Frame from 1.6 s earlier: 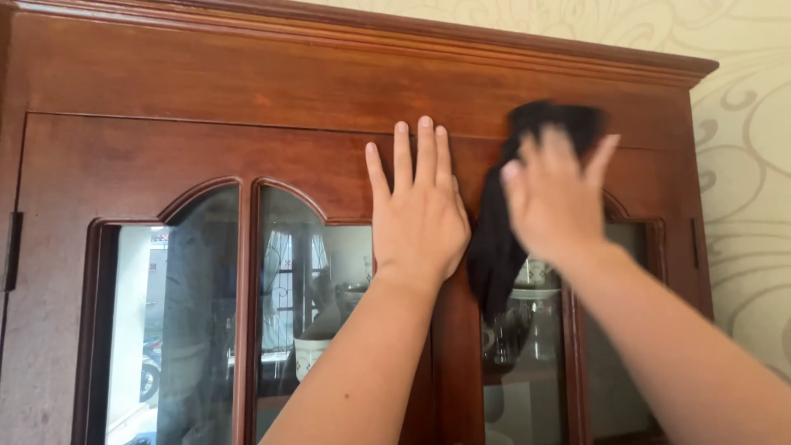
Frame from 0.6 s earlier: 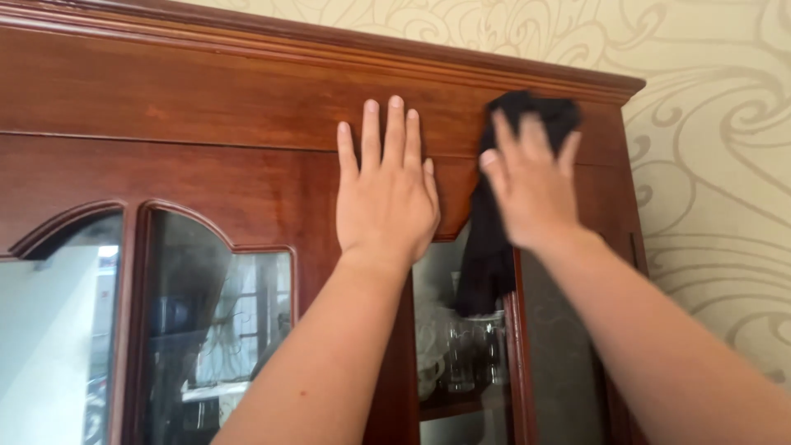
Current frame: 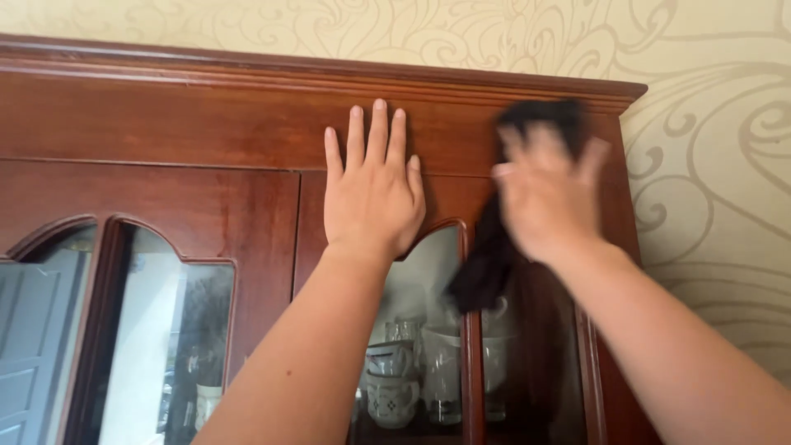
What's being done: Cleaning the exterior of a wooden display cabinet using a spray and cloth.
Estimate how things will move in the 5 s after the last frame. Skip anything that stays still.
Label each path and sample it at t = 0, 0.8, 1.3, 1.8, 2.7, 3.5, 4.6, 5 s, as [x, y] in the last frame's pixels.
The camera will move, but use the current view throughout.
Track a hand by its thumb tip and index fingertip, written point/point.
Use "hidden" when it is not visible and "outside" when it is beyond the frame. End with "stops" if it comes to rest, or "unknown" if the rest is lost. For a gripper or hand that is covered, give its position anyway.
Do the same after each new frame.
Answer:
black cleaning cloth: [509, 198] [592, 182] [622, 211] [550, 250] [517, 175] [536, 229] [549, 369] [581, 393]
left hand: [415, 161]/[398, 110] [412, 161]/[397, 110] [414, 165]/[401, 114] [419, 162]/[404, 114] [417, 156]/[400, 104] [416, 161]/[398, 108] [477, 242]/[459, 180] [471, 242]/[458, 179]
right hand: [496, 170]/[505, 131] [576, 168]/[586, 116] [588, 193]/[613, 151] [526, 225]/[542, 158] [502, 140]/[530, 85] [532, 205]/[534, 162] [513, 346]/[553, 284] [539, 321]/[544, 301]

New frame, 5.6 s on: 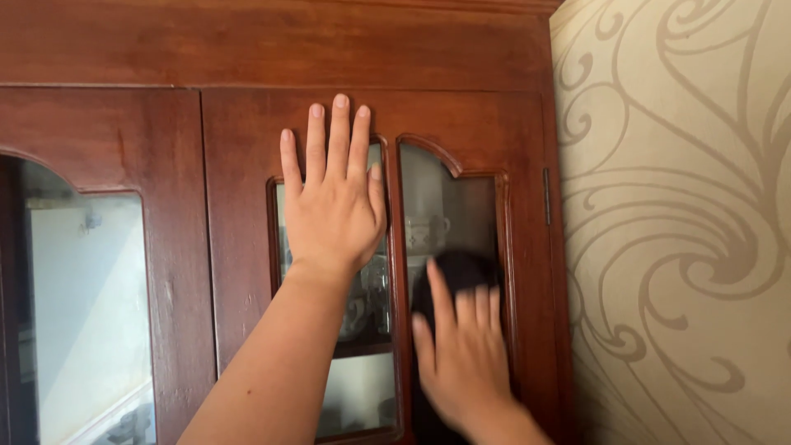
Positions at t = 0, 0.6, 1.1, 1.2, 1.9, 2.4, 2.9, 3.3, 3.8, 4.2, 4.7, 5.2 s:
black cleaning cloth: [460, 309] [461, 404] [454, 433] [465, 429] [528, 329] [523, 279] [501, 275] [436, 271] [376, 267] [387, 257] [369, 288] [386, 276]
left hand: [374, 167]/[361, 107] [378, 173]/[368, 110] [384, 173]/[370, 111] [383, 173]/[370, 111] [470, 210]/[452, 146] [485, 244]/[467, 187] [397, 250]/[383, 183] [389, 245]/[369, 191] [288, 253]/[267, 189] [292, 251]/[268, 194] [280, 262]/[263, 197] [274, 265]/[260, 197]
right hand: [417, 319]/[438, 261] [447, 430]/[439, 410] outside/[454, 420] outside/[474, 412] [511, 288]/[548, 235] [494, 220]/[535, 167] [479, 224]/[505, 166] [404, 239]/[393, 183] [314, 297]/[301, 234] [311, 243]/[324, 182] [342, 251]/[347, 194] [365, 241]/[382, 185]

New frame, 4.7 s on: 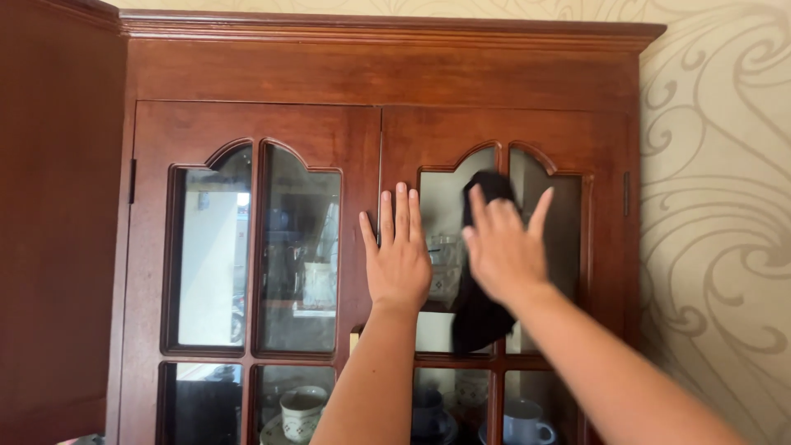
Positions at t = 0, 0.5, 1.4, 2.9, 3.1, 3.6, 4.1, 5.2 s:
black cleaning cloth: [484, 266] [495, 260] [487, 213] [472, 259] [489, 300] [490, 319] [481, 315] [486, 293]
left hand: [414, 240]/[409, 189] [410, 242]/[407, 189] [417, 242]/[409, 194] [419, 215]/[404, 173] [412, 224]/[405, 177] [416, 243]/[404, 199] [414, 278]/[404, 230] [415, 324]/[422, 261]
right hand: [464, 235]/[473, 191] [479, 230]/[497, 186] [469, 179]/[481, 129] [438, 240]/[439, 199] [466, 279]/[442, 238] [461, 298]/[449, 253] [447, 280]/[431, 236] [481, 260]/[484, 215]

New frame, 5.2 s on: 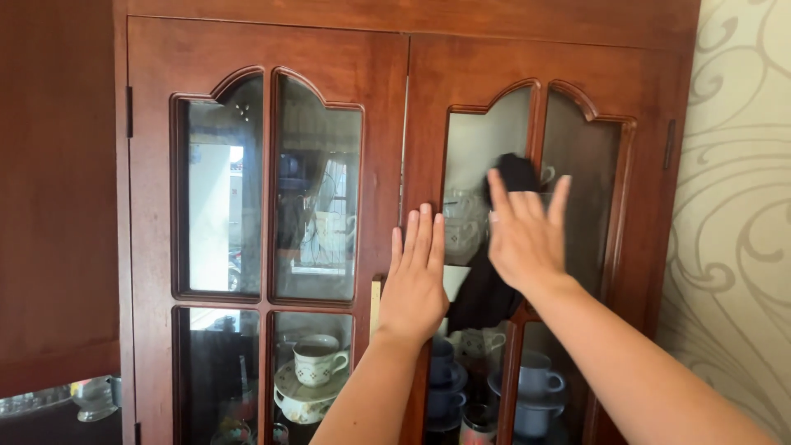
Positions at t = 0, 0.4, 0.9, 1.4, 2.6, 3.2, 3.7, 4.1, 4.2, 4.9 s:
black cleaning cloth: [497, 247] [497, 278] [474, 315] [475, 346] [479, 357] [494, 305] [522, 258] [542, 340] [556, 344] [537, 339]
left hand: [426, 275]/[436, 213] [419, 272]/[430, 219] [419, 276]/[424, 224] stops
right hand: [494, 214]/[501, 168] [487, 256]/[490, 211] [463, 308]/[448, 273] [465, 319]/[450, 292] [467, 328]/[453, 297] [491, 286]/[488, 241] [512, 246]/[544, 197] [554, 319]/[560, 298] [555, 313]/[561, 294] [550, 350]/[535, 314]

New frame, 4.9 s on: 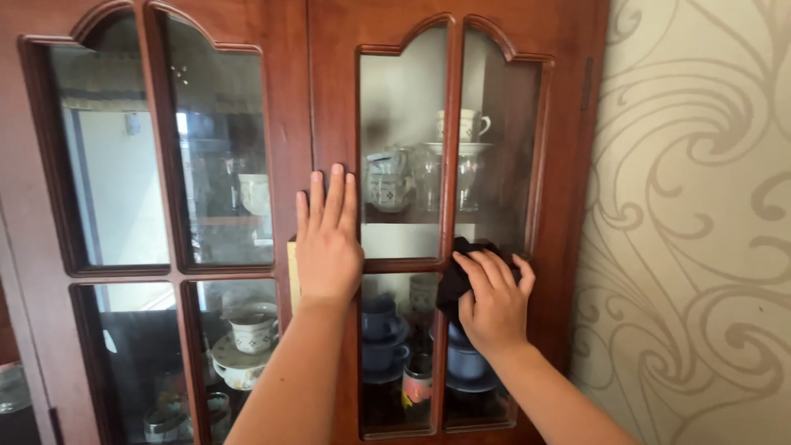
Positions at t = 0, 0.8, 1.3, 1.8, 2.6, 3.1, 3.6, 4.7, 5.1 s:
black cleaning cloth: [467, 278] [497, 275] [473, 276] [488, 284] [507, 301] [518, 283] [398, 290] [384, 289] [400, 300]
left hand: [342, 225]/[345, 172] [334, 229]/[343, 176] [328, 226]/[311, 181] [329, 225]/[317, 185] [369, 243]/[374, 194] [345, 246]/[351, 197] [344, 249]/[344, 199] [352, 250]/[351, 200] [354, 252]/[358, 199]
right hand: [479, 287]/[465, 254] [501, 291]/[482, 258] [488, 287]/[467, 254] [495, 294]/[476, 258] [521, 302]/[511, 252] [517, 283]/[507, 236] [415, 293]/[402, 250] [395, 294]/[384, 258] [409, 302]/[395, 258]

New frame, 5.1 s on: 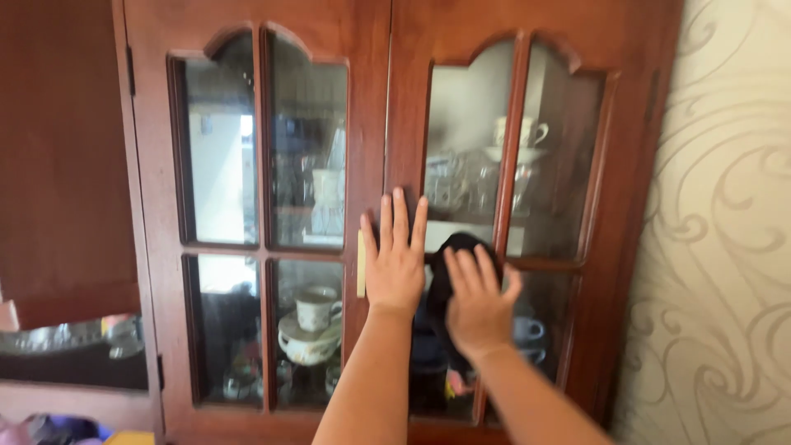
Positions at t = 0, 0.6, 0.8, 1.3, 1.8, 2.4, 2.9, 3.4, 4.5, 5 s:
black cleaning cloth: [451, 290] [475, 223] [497, 128] [474, 39] [462, 10] outside outside outside outside outside
left hand: [412, 244]/[419, 196] [431, 189]/[443, 136] [451, 91]/[437, 36] outside outside outside outside outside outside outside
right hand: [459, 294]/[449, 251] [481, 204]/[500, 153] [499, 108]/[519, 49] outside outside outside outside outside outside outside

